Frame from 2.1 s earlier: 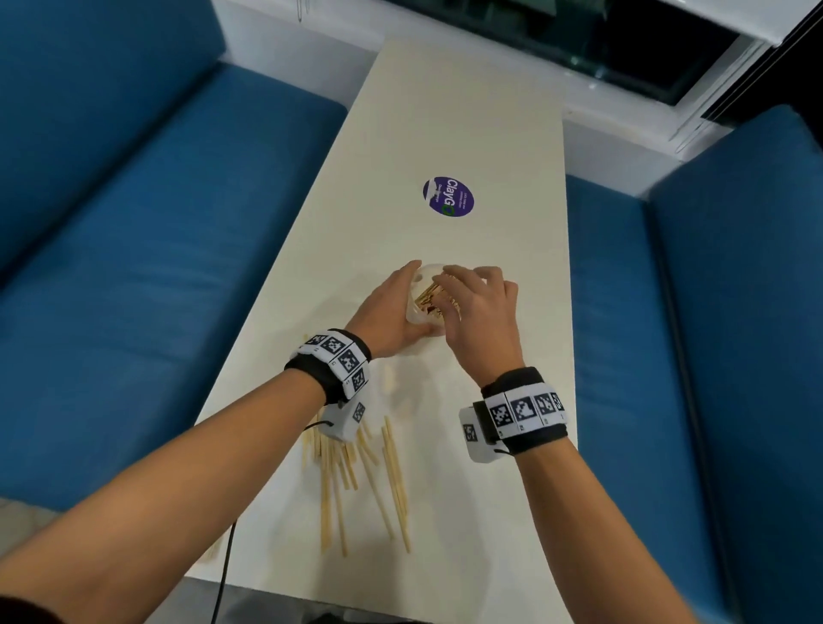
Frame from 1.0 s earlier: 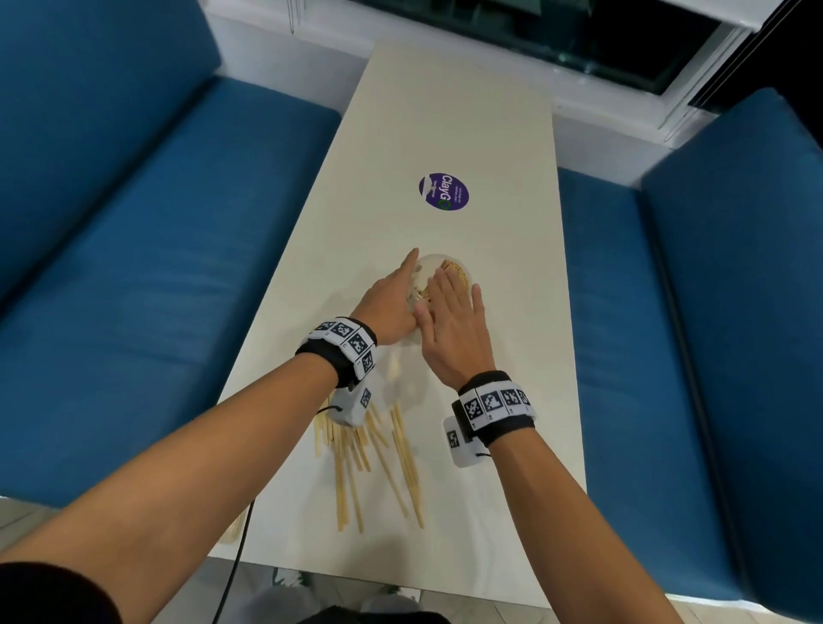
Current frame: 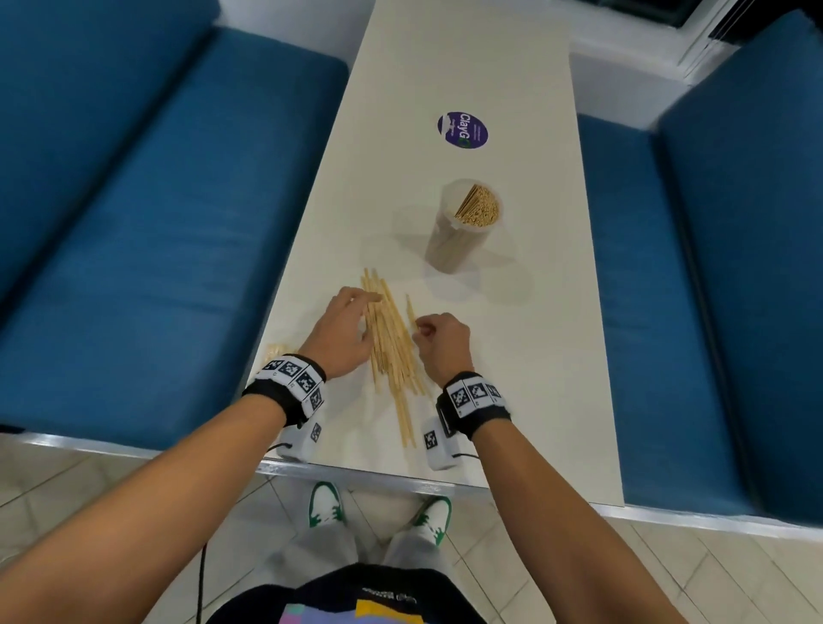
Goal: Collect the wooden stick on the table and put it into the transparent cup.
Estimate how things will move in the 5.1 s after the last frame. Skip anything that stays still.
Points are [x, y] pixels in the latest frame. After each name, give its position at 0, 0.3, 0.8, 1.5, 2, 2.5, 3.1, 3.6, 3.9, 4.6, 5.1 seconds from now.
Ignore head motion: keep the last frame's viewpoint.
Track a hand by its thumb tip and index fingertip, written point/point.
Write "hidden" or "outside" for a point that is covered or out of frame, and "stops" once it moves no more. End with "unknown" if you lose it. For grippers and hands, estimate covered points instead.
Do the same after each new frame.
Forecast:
bunch of wooden sticks: [390, 345] [381, 324] [386, 308] [403, 285] [403, 259] [465, 211] [450, 225] [455, 221] [454, 222] [468, 217] [464, 351]
single wooden stick: hidden hidden hidden [422, 272] [422, 272] [422, 272] [422, 272] [422, 272] [422, 272] [422, 272] [415, 324]
left hand: [371, 333]/[382, 301] [362, 330]/[364, 320] [374, 318]/[381, 314] [375, 226]/[394, 240] [396, 209]/[418, 217] [434, 263]/[456, 267] [434, 261]/[451, 268] [431, 263]/[433, 259] [432, 232]/[453, 244] [432, 238]/[442, 256] [392, 320]/[402, 316]
right hand: [423, 335]/[423, 327] [372, 331]/[407, 316] [388, 337]/[399, 321] [413, 305]/[403, 299] [382, 262]/[391, 282] [447, 164]/[456, 201] [420, 191]/[427, 209] [436, 181]/[448, 234] [424, 189]/[430, 225] [461, 181]/[456, 233] [455, 377]/[458, 365]

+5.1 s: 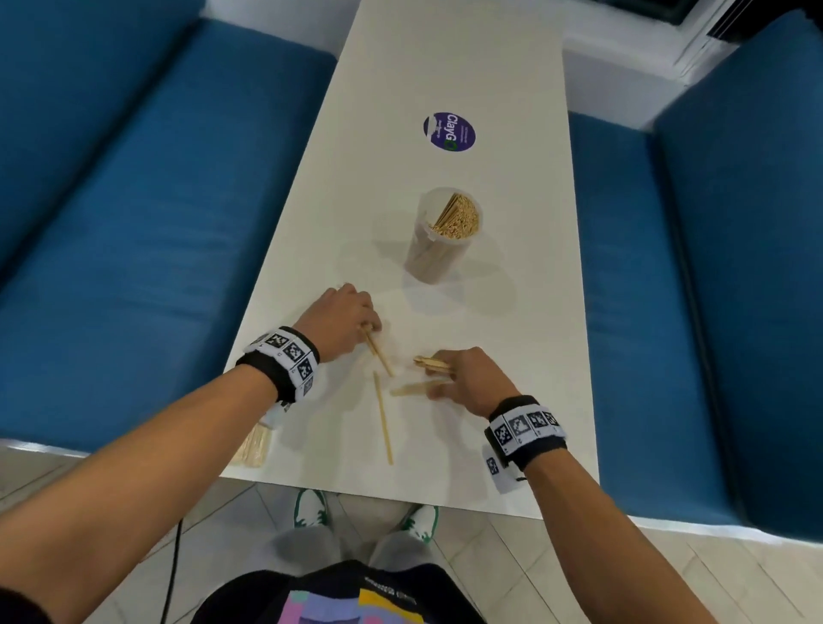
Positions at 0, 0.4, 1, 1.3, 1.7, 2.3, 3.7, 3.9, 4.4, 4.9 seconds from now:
bunch of wooden sticks: [440, 367] [428, 370] [382, 383] [382, 386] [443, 333] [431, 300] [422, 291] [413, 298] [409, 302] [414, 292]
single wooden stick: [383, 418] [383, 418] [353, 385] [364, 379] hidden hidden hidden hidden hidden hidden
single wooden stick: [377, 350] [383, 339] [358, 327] [344, 331] [403, 364] hidden hidden hidden hidden hidden
left hand: [367, 332]/[378, 328] [349, 336]/[358, 333] [354, 331]/[352, 322] [346, 333]/[351, 324] [413, 340]/[425, 347] [399, 319]/[390, 286] [405, 321]/[406, 325] [402, 307]/[417, 322] [403, 299]/[415, 321] [405, 300]/[399, 324]
right hand: [431, 393]/[434, 380] [423, 387]/[434, 392] [376, 393]/[390, 397] [384, 391]/[399, 389] [414, 343]/[411, 356] [420, 292]/[413, 307] [400, 248]/[409, 295] [381, 260]/[390, 296] [387, 259]/[388, 308] [408, 245]/[431, 232]

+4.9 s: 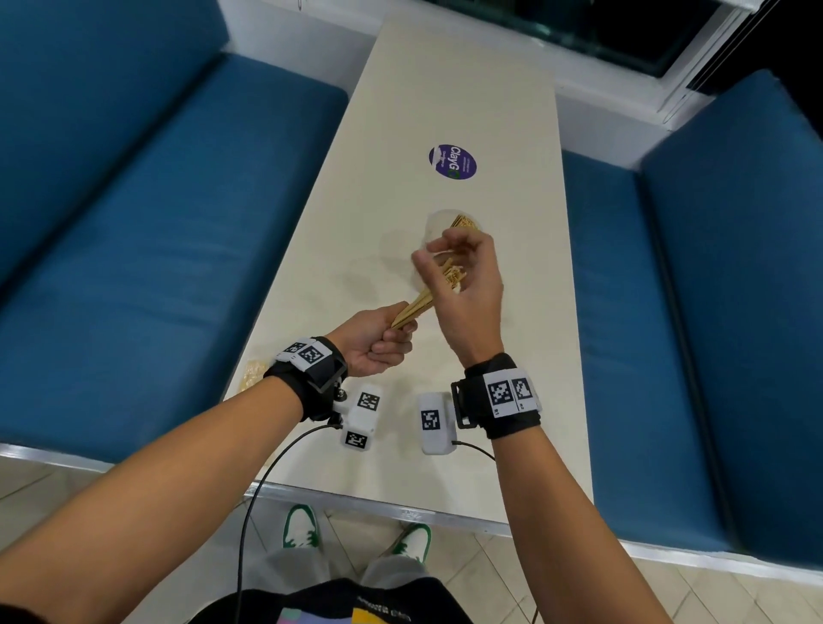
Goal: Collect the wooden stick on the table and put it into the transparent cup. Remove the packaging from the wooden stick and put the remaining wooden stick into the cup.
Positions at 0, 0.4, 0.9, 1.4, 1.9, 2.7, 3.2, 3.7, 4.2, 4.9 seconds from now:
bunch of wooden sticks: [422, 301] [423, 301] [462, 194] [444, 237] [442, 237] stops
bundle of wooden sticks: [252, 376] [252, 376] [252, 376] [252, 376] [252, 376] [252, 376] [252, 376] [221, 432] [321, 391] [435, 382]
clear plastic wrapper: [252, 376] [252, 376] [252, 376] [252, 376] [252, 376] [252, 376] [252, 376] [221, 432] [321, 388] [440, 379]
left hand: [413, 309]/[408, 329] [413, 298]/[409, 314] [451, 199]/[451, 213] [448, 274]/[425, 206] [442, 262]/[433, 211] [452, 267]/[425, 202] [302, 291]/[313, 288] [248, 358]/[243, 349] [367, 312]/[359, 332] [443, 324]/[442, 324]
right hand: [421, 255]/[441, 245] [437, 274]/[435, 287] [488, 182]/[481, 176] [461, 222]/[450, 222] [443, 239]/[442, 218] [452, 256]/[450, 241] [344, 315]/[325, 307] [272, 354]/[277, 354] [369, 326]/[370, 327] [451, 326]/[453, 331]

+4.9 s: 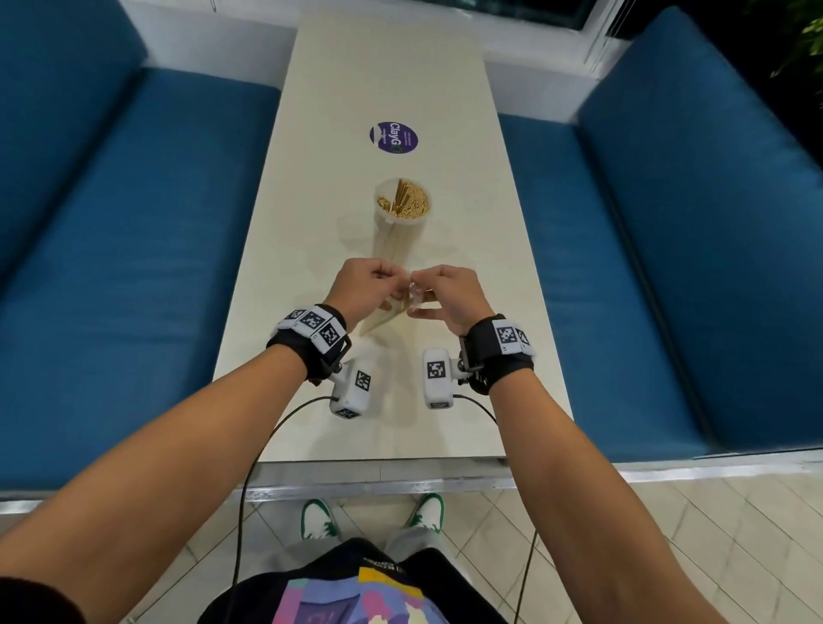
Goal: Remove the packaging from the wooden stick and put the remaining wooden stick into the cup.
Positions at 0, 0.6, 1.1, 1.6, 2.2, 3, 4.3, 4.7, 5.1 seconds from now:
bundle of wooden sticks: [390, 309] [392, 298] [401, 287] [398, 290] [367, 241] [378, 242] [370, 252] stops
clear plastic wrapper: [393, 305] [395, 294] [401, 287] [396, 290] [370, 243] [378, 242] [367, 246] [365, 241] [355, 228]
left hand: [405, 282]/[404, 282] [397, 272]/[395, 276] [396, 281]/[387, 274] [380, 279]/[398, 290] [355, 238]/[365, 227] [363, 240]/[350, 223] [343, 192]/[355, 205] [330, 197]/[339, 195] [329, 196]/[339, 201]
right hand: [412, 282]/[415, 286] [409, 279]/[407, 281] [426, 276]/[417, 269] [411, 277]/[397, 277] [407, 278]/[398, 269] [410, 275]/[402, 264] [393, 281]/[378, 273] stops

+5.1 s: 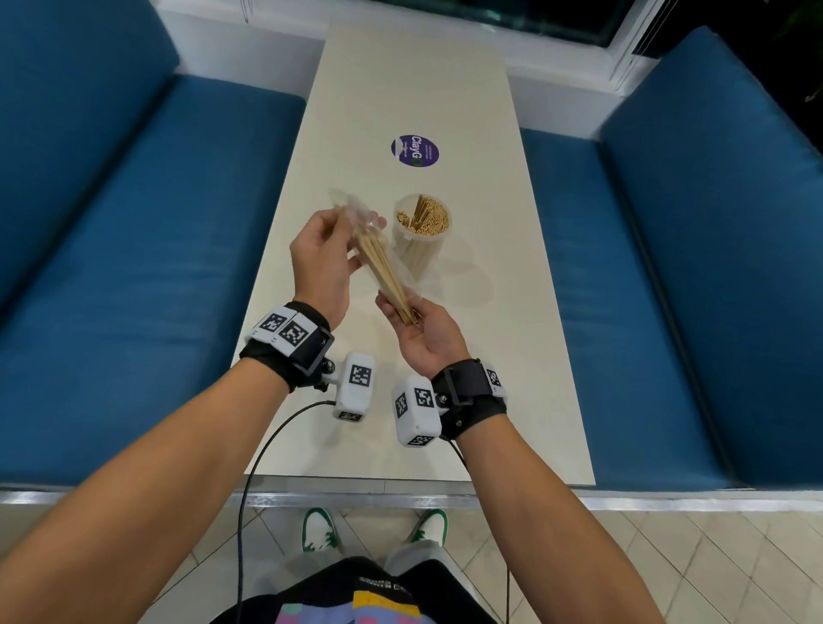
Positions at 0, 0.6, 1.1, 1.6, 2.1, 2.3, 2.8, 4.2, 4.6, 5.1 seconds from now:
bundle of wooden sticks: [387, 274] [379, 268] [376, 262] [379, 261] [384, 271] [391, 285] [420, 322] [451, 163] [416, 215] [409, 216]
clear plastic wrapper: [375, 251] [367, 244] [361, 236] [353, 232] [339, 239] [300, 251] hidden hidden hidden hidden
left hand: [350, 214]/[360, 218] [343, 210]/[349, 202] [338, 215]/[349, 215] [326, 216]/[336, 212] [350, 236]/[330, 227] [318, 249]/[289, 244] [337, 323]/[274, 326] [374, 185]/[381, 194] [435, 246]/[394, 193] [430, 242]/[404, 199]
right hand: [406, 296]/[392, 290] [398, 286]/[390, 280] [395, 285]/[388, 275] [402, 287]/[397, 277] [398, 286]/[394, 275] [410, 300]/[407, 290] [443, 331]/[437, 322] [471, 150]/[465, 147] [421, 200]/[413, 200] [424, 211]/[415, 193]

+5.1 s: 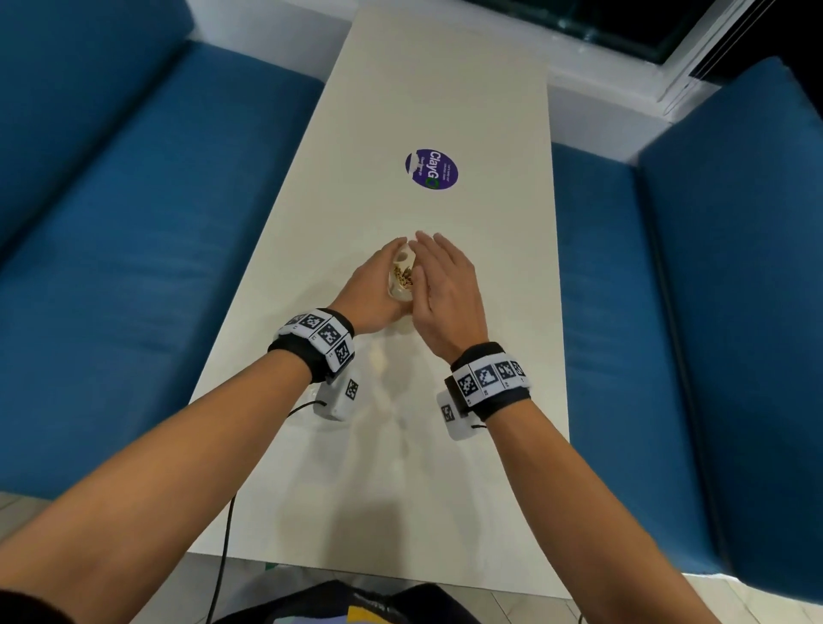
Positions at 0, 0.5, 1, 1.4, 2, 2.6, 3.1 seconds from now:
clear plastic wrapper: hidden hidden hidden [315, 392] [311, 405] [314, 371] [309, 363]
left hand: [427, 303]/[405, 242] [415, 303]/[405, 245] [406, 301]/[397, 234] [338, 317]/[345, 303] [305, 391]/[296, 401] [296, 354]/[302, 365] [276, 344]/[275, 353]
right hand: [423, 269]/[417, 243] [416, 284]/[416, 255] [409, 297]/[418, 265] [387, 335]/[383, 320] [324, 368]/[345, 407] [308, 391]/[325, 392] [306, 419]/[323, 395]

